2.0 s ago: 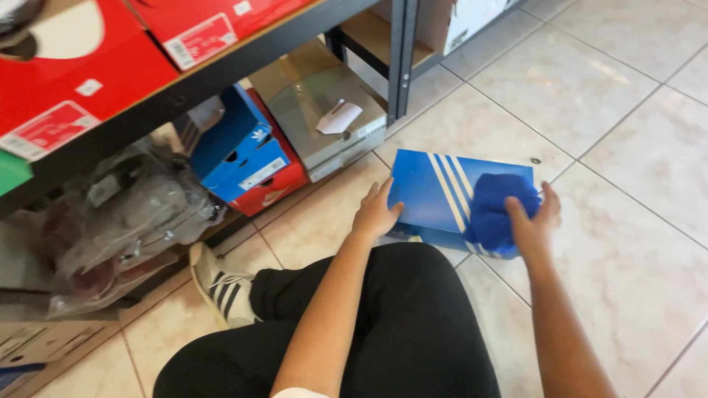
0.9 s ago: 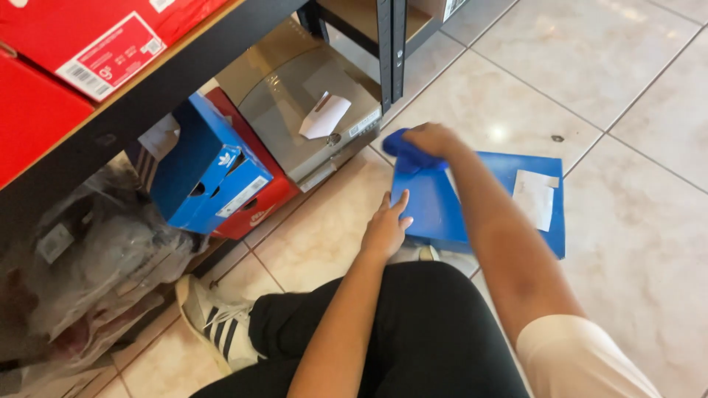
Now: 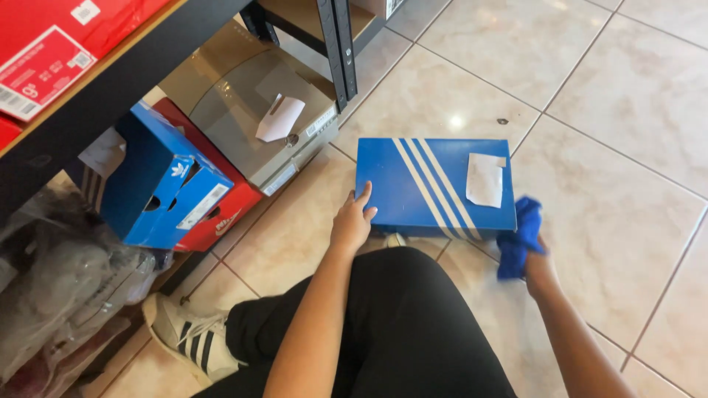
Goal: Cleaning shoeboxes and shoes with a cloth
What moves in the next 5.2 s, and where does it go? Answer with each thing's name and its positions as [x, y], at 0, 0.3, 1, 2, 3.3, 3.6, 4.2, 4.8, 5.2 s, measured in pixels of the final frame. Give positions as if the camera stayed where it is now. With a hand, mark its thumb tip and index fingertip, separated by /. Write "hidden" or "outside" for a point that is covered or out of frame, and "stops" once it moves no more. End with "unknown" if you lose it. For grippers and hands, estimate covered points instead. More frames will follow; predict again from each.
blue Adidas shoebox with paper note: [435, 186] [441, 175] [472, 159] [537, 276] [512, 274] [510, 282] [511, 276] [525, 265] [492, 274]
blue cleaning cloth: [520, 238] [488, 234] [479, 226] [528, 172] [574, 206] [487, 204] [595, 271] [641, 312] [576, 294]
left hand: [374, 208]/[369, 182] [386, 211]/[379, 181] [411, 205]/[411, 172] [512, 182]/[516, 165] [572, 198]/[561, 179] [462, 236]/[455, 191] [461, 227]/[453, 183] [473, 177]/[461, 160] [450, 221]/[424, 179]
right hand: [499, 233]/[497, 227] [487, 234]/[508, 232] [472, 227]/[495, 210] [639, 321]/[642, 313] [548, 225]/[592, 194] [489, 198]/[496, 193] [606, 257]/[592, 260] [609, 334]/[585, 312] [608, 283]/[584, 252]

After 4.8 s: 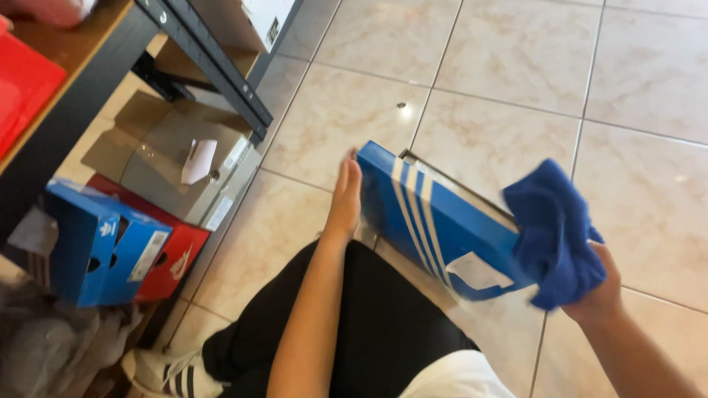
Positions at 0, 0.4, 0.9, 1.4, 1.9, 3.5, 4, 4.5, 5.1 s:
blue Adidas shoebox with paper note: [442, 227] [407, 243] [430, 248] [424, 238] [427, 226] [369, 142] [246, 169] [186, 159] [205, 157]
blue cleaning cloth: [553, 235] [488, 238] [360, 203] [393, 234] [514, 260] [493, 200] [381, 192] [246, 183] [253, 164]
left hand: [356, 167]/[357, 154] [356, 210]/[326, 181] [355, 210]/[329, 181] [350, 208]/[324, 178] [357, 192]/[323, 159] [269, 165]/[234, 157] [176, 199]/[146, 208] [219, 221]/[150, 216] [201, 201]/[177, 208]
right hand: [533, 264]/[514, 251] [502, 220]/[488, 199] [366, 222]/[361, 200] [398, 245]/[392, 224] [531, 259]/[519, 236] [484, 149]/[469, 138] unknown

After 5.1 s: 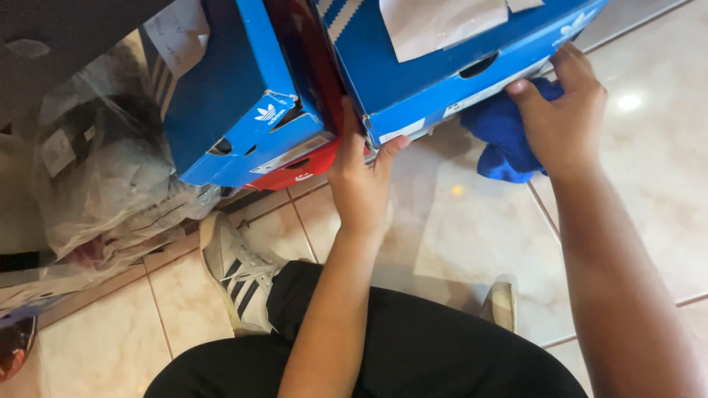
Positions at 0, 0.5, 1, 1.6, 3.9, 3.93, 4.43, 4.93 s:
blue cleaning cloth: [507, 133] [519, 112] [530, 117] [564, 121] outside [677, 210] outside hidden
left hand: [404, 138]/[367, 120] [404, 124]/[362, 94] [399, 123]/[363, 99] [403, 146]/[352, 112] [688, 236]/outside [653, 251]/[699, 244] outside unknown
right hand: [511, 79]/[548, 43] [529, 53]/[551, 34] [536, 49]/[560, 24] [604, 65]/[623, 46] outside outside outside unknown

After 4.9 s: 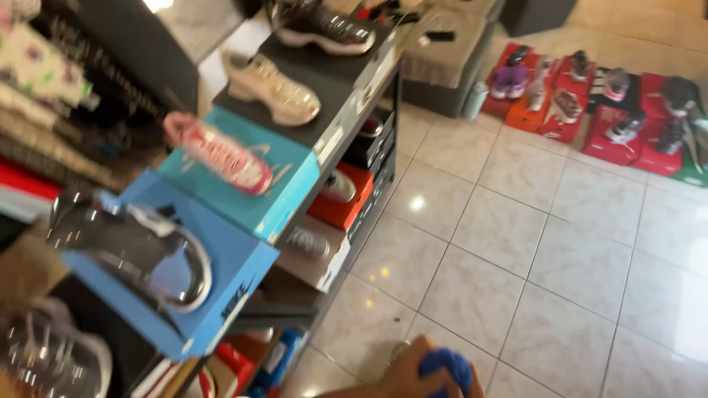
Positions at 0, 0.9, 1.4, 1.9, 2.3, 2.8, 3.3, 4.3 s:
blue cleaning cloth: [445, 373] [253, 246] [217, 218] [21, 288] outside outside outside outside
left hand: [440, 373]/[435, 355] [241, 248]/[217, 233] [177, 213]/[155, 196] outside outside outside outside outside
right hand: [438, 375]/[436, 364] [271, 252]/[261, 232] [263, 232]/[249, 212] [95, 306]/[102, 259] outside/[27, 328] outside/[13, 313] outside outside

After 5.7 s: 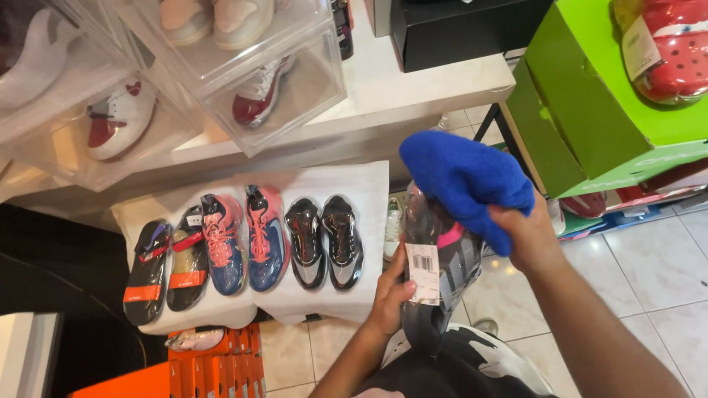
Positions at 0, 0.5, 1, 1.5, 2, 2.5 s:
blue cleaning cloth: [470, 182] [506, 192] [576, 233] [518, 231] [506, 269] [498, 250]
black and pink plastic-wrapped sneaker: [440, 265] [448, 274] [546, 236] [553, 201] [506, 214] [505, 211]
left hand: [414, 289]/[409, 234] [418, 293]/[431, 244] [469, 247]/[460, 202] [477, 267]/[443, 225] [470, 266]/[442, 219] [457, 254]/[452, 207]
right hand: [488, 214]/[480, 173] [518, 237]/[521, 210] [529, 268]/[552, 226] [547, 238]/[554, 191] [484, 301]/[497, 237] [513, 222]/[527, 172]

